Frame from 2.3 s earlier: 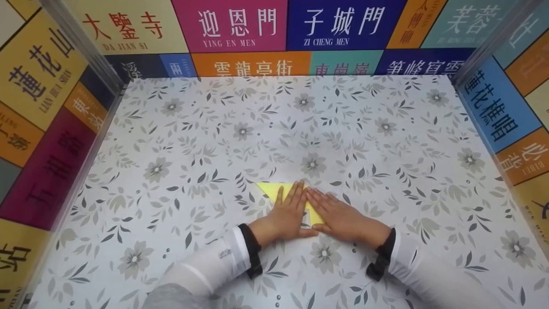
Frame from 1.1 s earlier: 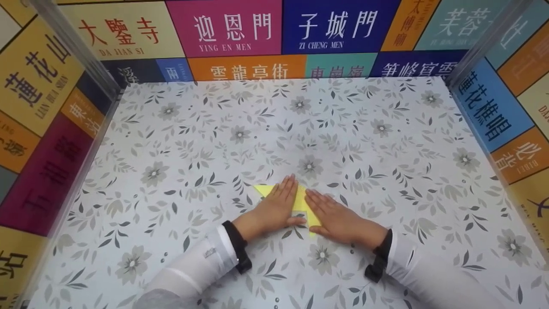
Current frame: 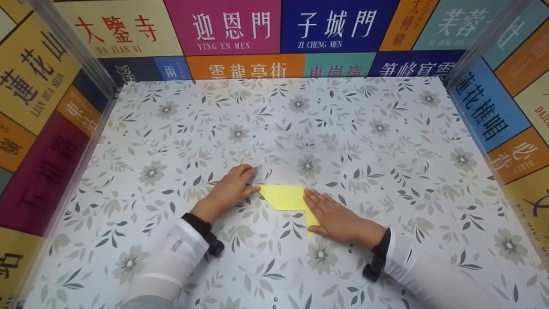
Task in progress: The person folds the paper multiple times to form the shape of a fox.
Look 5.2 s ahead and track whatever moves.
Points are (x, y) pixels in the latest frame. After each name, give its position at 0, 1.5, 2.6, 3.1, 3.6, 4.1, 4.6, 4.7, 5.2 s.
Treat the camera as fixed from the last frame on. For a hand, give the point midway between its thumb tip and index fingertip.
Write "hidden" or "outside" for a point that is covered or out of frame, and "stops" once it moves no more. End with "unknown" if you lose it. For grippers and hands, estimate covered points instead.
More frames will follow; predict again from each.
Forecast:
yellow origami paper: (298, 202) (298, 201) (302, 203) (302, 206) (303, 209) stops
left hand: (264, 174) (272, 184) (299, 193) (305, 208) stops

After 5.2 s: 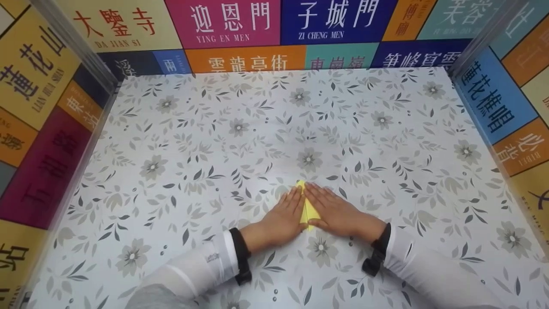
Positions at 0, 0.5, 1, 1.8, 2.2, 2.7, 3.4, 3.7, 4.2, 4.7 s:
left hand: (311, 205) (311, 204) (312, 206) (311, 205) (310, 204) (309, 205) (308, 207) (301, 214) (290, 224) (292, 198)
right hand: (312, 202) (310, 200) (310, 191) (308, 190) unknown

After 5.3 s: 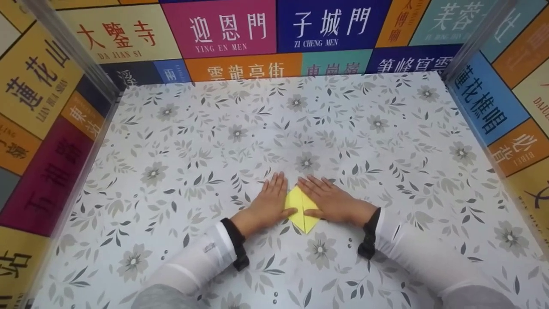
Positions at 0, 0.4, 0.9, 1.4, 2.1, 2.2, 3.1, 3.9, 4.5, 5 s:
yellow origami paper: (301, 209) (300, 208) (301, 207) (301, 207) (301, 192) (302, 188) (302, 156) (299, 167) (298, 176) (295, 177)
left hand: (298, 190) (300, 192) (301, 194) (302, 193) (300, 175) (300, 170) (299, 146) (298, 163) (300, 183) (298, 192)
right hand: (306, 193) (307, 192) (308, 194) (308, 195) (309, 174) (309, 170) (313, 146) (311, 163) (309, 182) (307, 190)

